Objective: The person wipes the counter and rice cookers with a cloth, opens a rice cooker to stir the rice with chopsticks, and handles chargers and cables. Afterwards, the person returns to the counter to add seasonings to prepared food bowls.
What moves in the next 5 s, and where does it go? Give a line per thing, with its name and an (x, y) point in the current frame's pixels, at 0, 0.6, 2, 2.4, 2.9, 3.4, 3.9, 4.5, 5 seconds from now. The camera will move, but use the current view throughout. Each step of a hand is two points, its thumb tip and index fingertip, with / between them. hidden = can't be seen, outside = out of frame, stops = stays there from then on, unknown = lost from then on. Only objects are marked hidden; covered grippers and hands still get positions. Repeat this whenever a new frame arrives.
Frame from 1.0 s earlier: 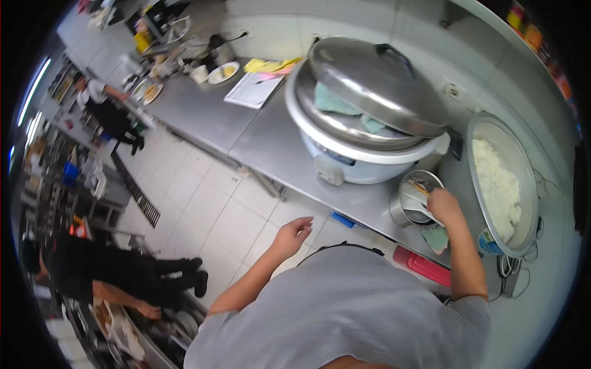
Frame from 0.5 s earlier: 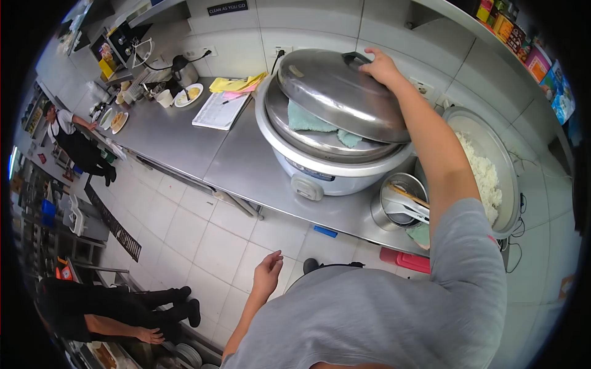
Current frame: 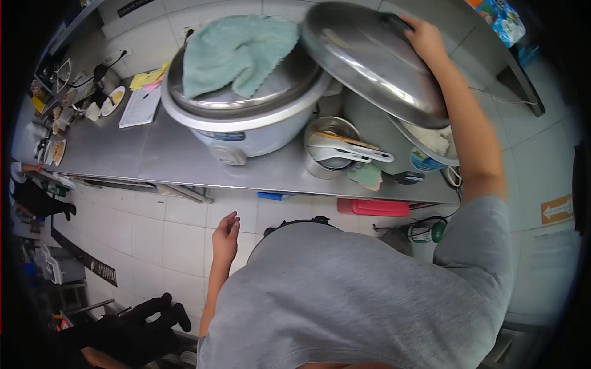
steel rice cooker lid with black handle: (374, 63) (423, 106) (315, 86) hidden hidden hidden hidden hidden hidden
green and pink cloth: (366, 175) (366, 175) (132, 155) (109, 156) (77, 149) (72, 140) stops
seasoning shaker bottle: hidden hidden hidden hidden (56, 132) (56, 132) (55, 129) (53, 135) (50, 143)
left hand: (237, 223)/(236, 213) (303, 230)/(300, 220) (129, 252)/(129, 245) (86, 223)/(88, 221) (122, 281)/(125, 285) (65, 214)/(65, 215) (57, 200)/(59, 199) (43, 164)/(45, 162) (44, 160)/(47, 159)
right hand: (405, 32)/(399, 16) (443, 80)/(441, 69) (140, 174)/(137, 158) (107, 177)/(105, 163) (76, 164)/(75, 155) (66, 149)/(69, 140) (51, 136)/(53, 125) (48, 140)/(47, 133) (45, 146)/(45, 145)

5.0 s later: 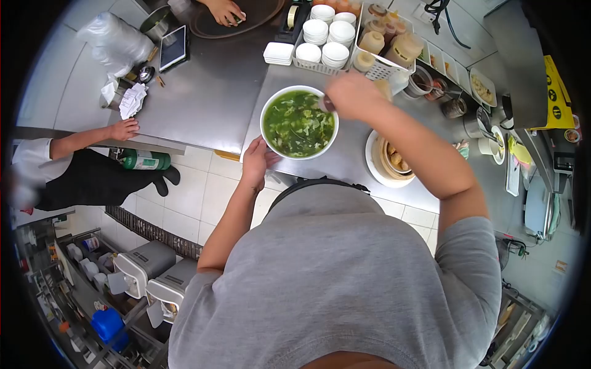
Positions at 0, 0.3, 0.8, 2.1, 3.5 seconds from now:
seasoning shaker bottle: (334, 101) (350, 92) (381, 89) stops
white plate with bamboo steamer of food: (392, 157) (392, 157) (392, 157) (427, 128) (427, 130)
left hand: (266, 138)/(270, 135) (272, 141)/(272, 132) (310, 126)/(302, 108) (405, 127)/(396, 122) (404, 134)/(395, 128)
right hand: (342, 110)/(342, 108) (358, 105)/(357, 89) (460, 103)/(469, 96) (464, 106)/(462, 105) (475, 110)/(476, 110)

